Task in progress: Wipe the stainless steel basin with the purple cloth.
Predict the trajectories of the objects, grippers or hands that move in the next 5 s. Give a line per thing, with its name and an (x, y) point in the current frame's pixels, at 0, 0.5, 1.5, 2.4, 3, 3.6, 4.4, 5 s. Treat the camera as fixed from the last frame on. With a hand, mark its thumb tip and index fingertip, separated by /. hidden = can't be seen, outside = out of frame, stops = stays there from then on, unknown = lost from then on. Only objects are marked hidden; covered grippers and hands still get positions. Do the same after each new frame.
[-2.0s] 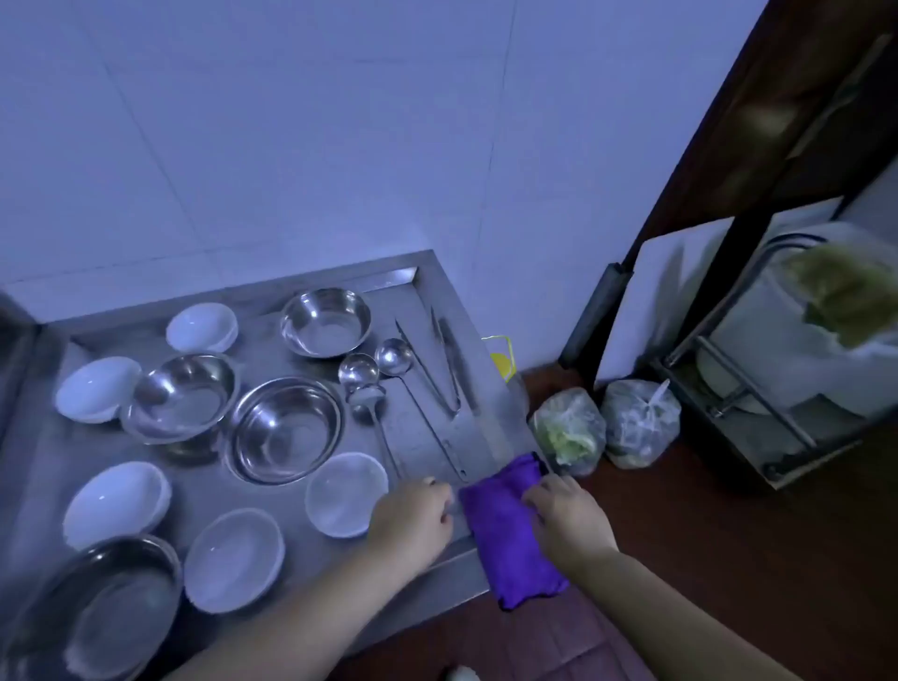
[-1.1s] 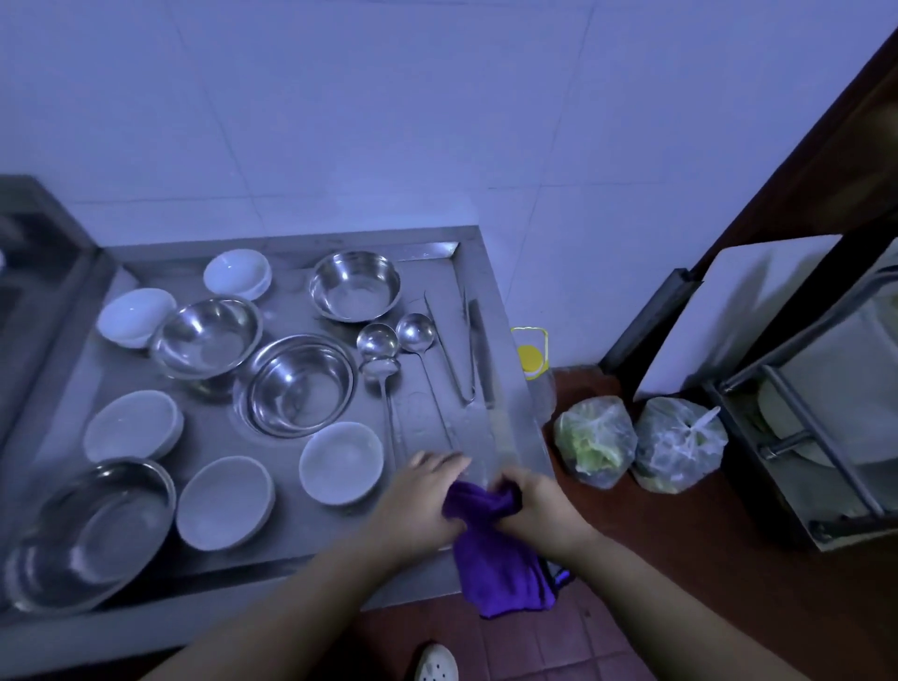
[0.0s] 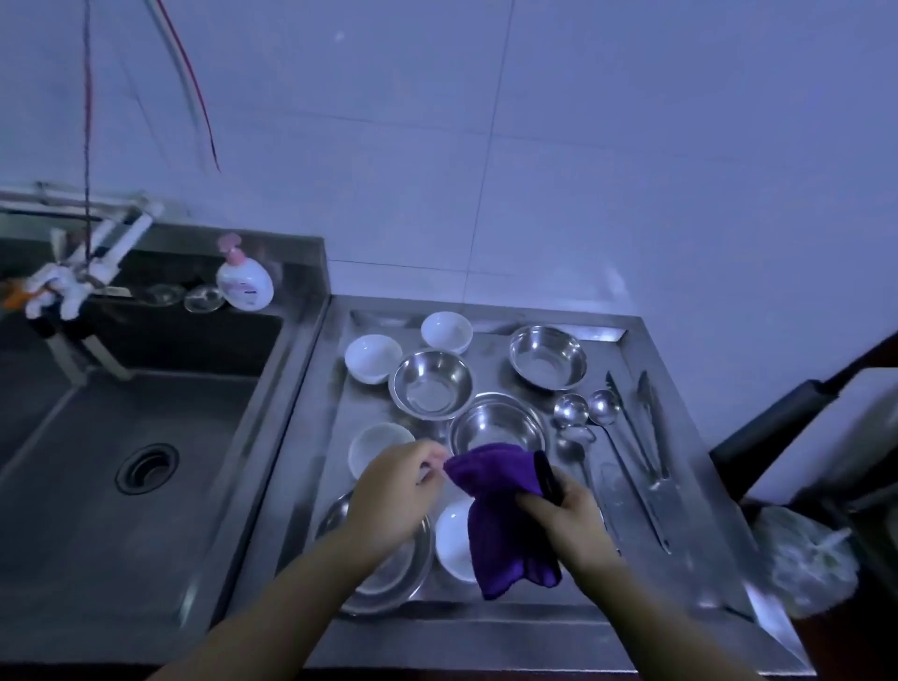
purple cloth: (505, 514) (596, 433) (619, 397) (491, 336) (472, 320) (476, 341) (462, 356) (404, 388)
stainless steel basin: (547, 358) (547, 358) (545, 341) (498, 332) (474, 280) (482, 298) (437, 338) (397, 348)
left hand: (437, 469)/(452, 455) (518, 407)/(520, 404) (521, 359)/(517, 354) (415, 341)/(429, 323) (405, 296)/(414, 306) (415, 306)/(419, 323) (369, 346)/(396, 326) (326, 329)/(346, 323)
right hand: (520, 501)/(514, 481) (610, 420)/(613, 410) (627, 391)/(631, 381) (488, 381)/(507, 337) (467, 365)/(461, 341) (477, 377)/(462, 360) (473, 379)/(466, 377) (416, 411)/(402, 402)

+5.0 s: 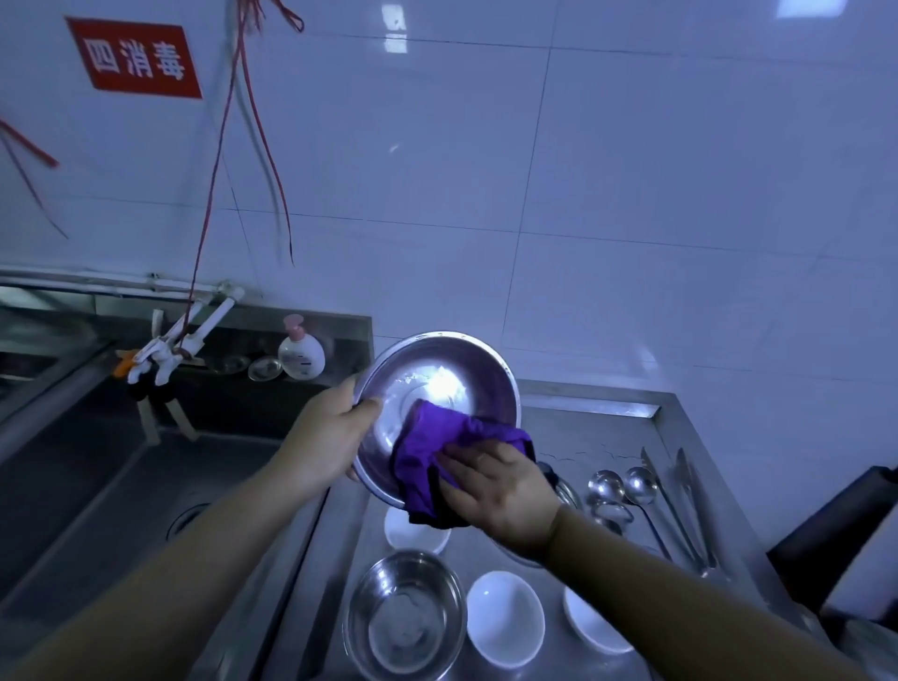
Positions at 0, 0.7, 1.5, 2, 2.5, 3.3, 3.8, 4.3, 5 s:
purple cloth: (442, 452) (442, 459) (402, 514) (416, 473) (416, 507) (452, 456) (509, 458) (548, 463) (481, 485)
stainless steel basin: (436, 417) (418, 444) (394, 476) (399, 494) (408, 501) (451, 536) (441, 476) (481, 461) (451, 450)
left hand: (380, 399)/(396, 395) (353, 461)/(380, 442) (357, 519)/(360, 490) (344, 539)/(363, 498) (352, 535)/(376, 496) (388, 505)/(420, 460) (381, 468)/(391, 437) (424, 457)/(406, 471) (415, 427)/(430, 435)
right hand: (452, 473)/(440, 465) (456, 480)/(447, 480) (392, 552)/(386, 546) (410, 542)/(421, 496) (396, 582)/(369, 553) (443, 445)/(437, 413) (493, 443)/(515, 452) (548, 458)/(565, 455) (477, 496)/(495, 447)

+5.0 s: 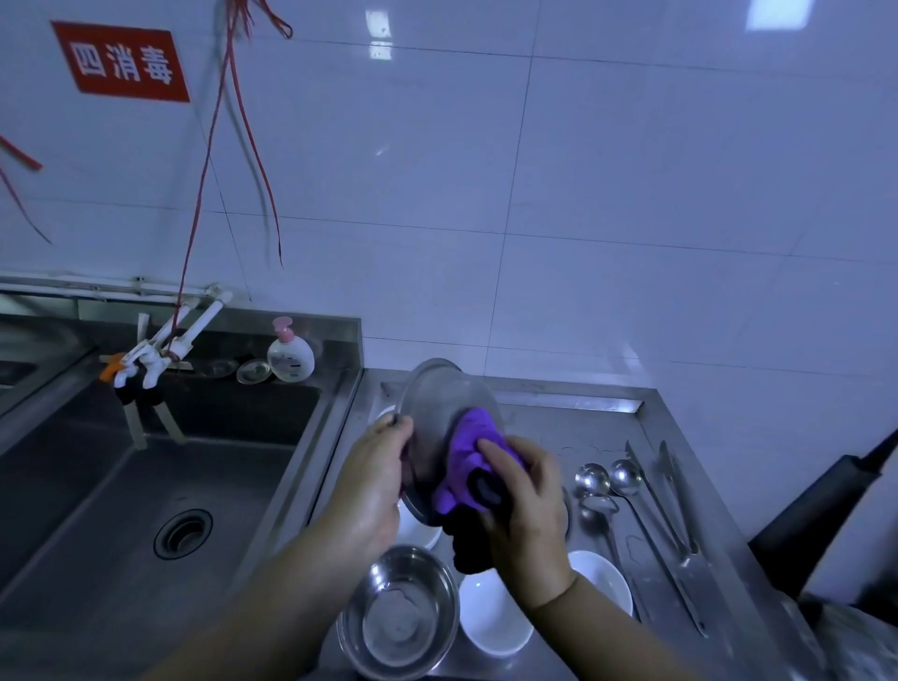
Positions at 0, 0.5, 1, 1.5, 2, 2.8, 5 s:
purple cloth: (473, 470) (455, 430) (515, 427) (471, 404) (486, 420) (460, 416) (442, 556)
stainless steel basin: (443, 438) (465, 401) (455, 441) (437, 461) (440, 417) (422, 428) (241, 579)
left hand: (409, 418)/(423, 424) (399, 388)/(461, 404) (418, 400)/(440, 433) (417, 378)/(453, 402) (382, 359)/(412, 379) (356, 372)/(394, 392) (226, 542)/(238, 541)
right hand: (469, 481)/(486, 433) (452, 458)/(433, 407) (526, 407)/(513, 409) (446, 424)/(435, 396) (500, 390)/(487, 359) (462, 401)/(447, 365) (451, 547)/(436, 520)

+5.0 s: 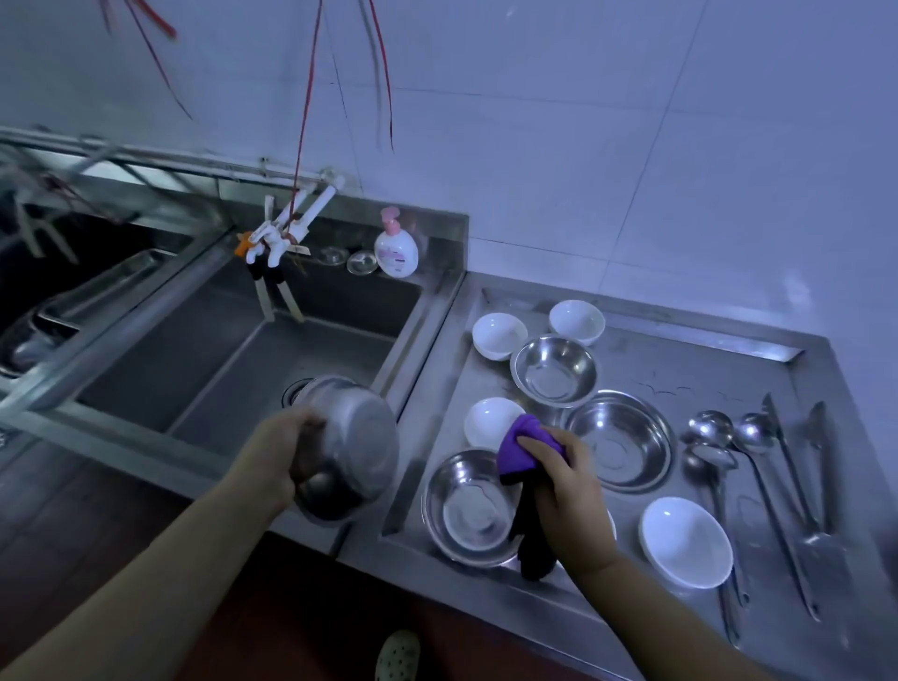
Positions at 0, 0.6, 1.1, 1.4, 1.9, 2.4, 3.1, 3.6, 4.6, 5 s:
purple cloth: (529, 475) (502, 458) (501, 486) (510, 487) (556, 515) (600, 529) (615, 478) (610, 480) (478, 348) (474, 369)
stainless steel basin: (341, 449) (385, 348) (404, 351) stops
stainless steel basin: (553, 371) (553, 371) (553, 371) (553, 371) (553, 371) (553, 371) (551, 370) (548, 366) (503, 325) (516, 342)
left hand: (329, 417)/(339, 418) (349, 404)/(372, 392) (354, 406)/(373, 397) (354, 402)/(371, 396) (405, 457)/(417, 437) (447, 467)/(435, 461) (523, 382)/(516, 385) (505, 362)/(503, 359) (430, 346)/(438, 331) (450, 338)/(455, 347)
right hand: (540, 468)/(527, 439) (517, 457)/(514, 413) (517, 483)/(522, 445) (524, 481)/(530, 444) (572, 504)/(582, 470) (612, 516)/(621, 485) (627, 474)/(631, 434) (620, 478)/(624, 437) (449, 371)/(469, 341) (450, 398)/(460, 349)

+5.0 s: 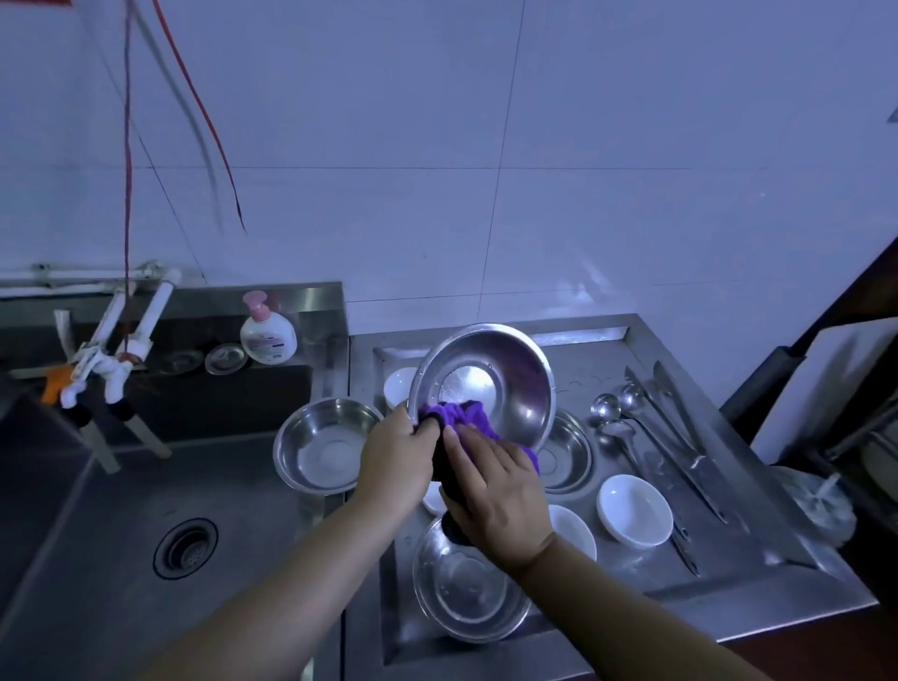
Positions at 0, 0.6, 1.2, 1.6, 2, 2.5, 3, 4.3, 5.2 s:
purple cloth: (467, 438) (501, 427) (518, 400) (498, 420) (506, 396) (499, 422) (499, 399) (507, 425) (513, 440)
stainless steel basin: (483, 396) (478, 398) (478, 378) (479, 380) (469, 396) (483, 373) (473, 353) (481, 407) (477, 417)
left hand: (435, 417)/(436, 424) (423, 414)/(433, 416) (429, 376)/(417, 388) (429, 412)/(440, 416) (404, 389)/(418, 390) (415, 376)/(412, 352) (429, 357)/(425, 341) (421, 409)/(430, 414) (432, 414)/(410, 339)
right hand: (449, 478)/(450, 425) (493, 453)/(470, 435) (514, 415)/(488, 404) (475, 448)/(469, 418) (516, 410)/(485, 408) (470, 453)/(448, 412) (495, 415)/(469, 400) (512, 445)/(485, 438) (511, 465)/(492, 456)

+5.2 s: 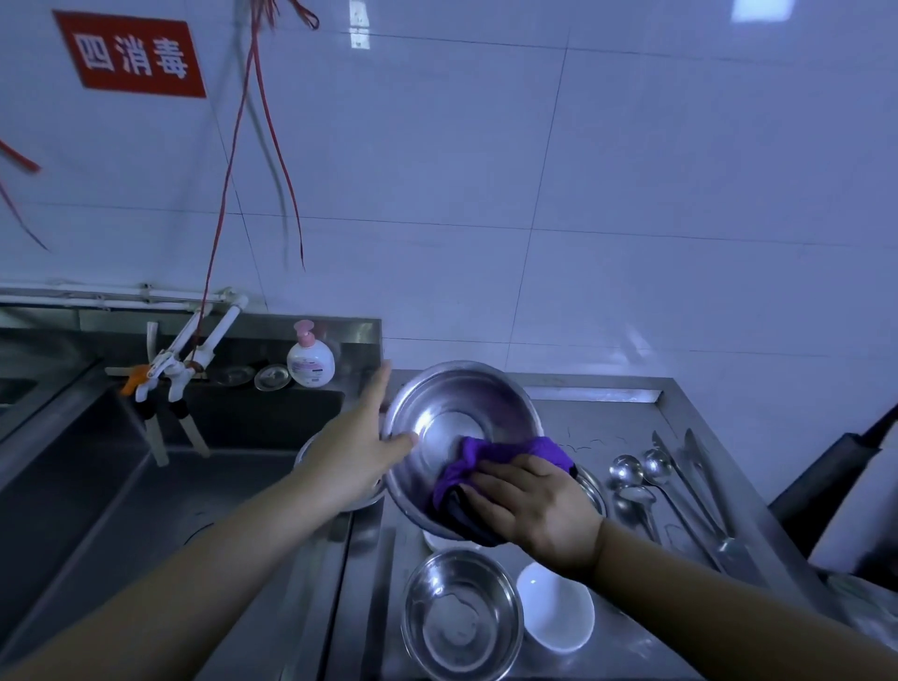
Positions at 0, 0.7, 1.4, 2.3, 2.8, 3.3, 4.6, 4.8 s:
purple cloth: (488, 470) (506, 469) (502, 413) (497, 383) (521, 409) (515, 392) (520, 446) (540, 443)
stainless steel basin: (462, 447) (446, 447) (456, 459) (457, 420) (464, 418) (466, 429) (481, 414) (483, 411)
left hand: (417, 436)/(408, 368) (426, 489)/(423, 501) (416, 374)/(479, 400) (415, 372)/(460, 382) (398, 371)/(434, 389) (413, 363)/(438, 393) (415, 397)/(462, 393) (425, 399)/(467, 396)
right hand: (484, 494)/(467, 482) (525, 481)/(499, 444) (468, 458)/(457, 413) (478, 394)/(470, 356) (534, 398)/(519, 369) (530, 371)/(505, 348) (505, 465)/(489, 455) (540, 453)/(526, 446)

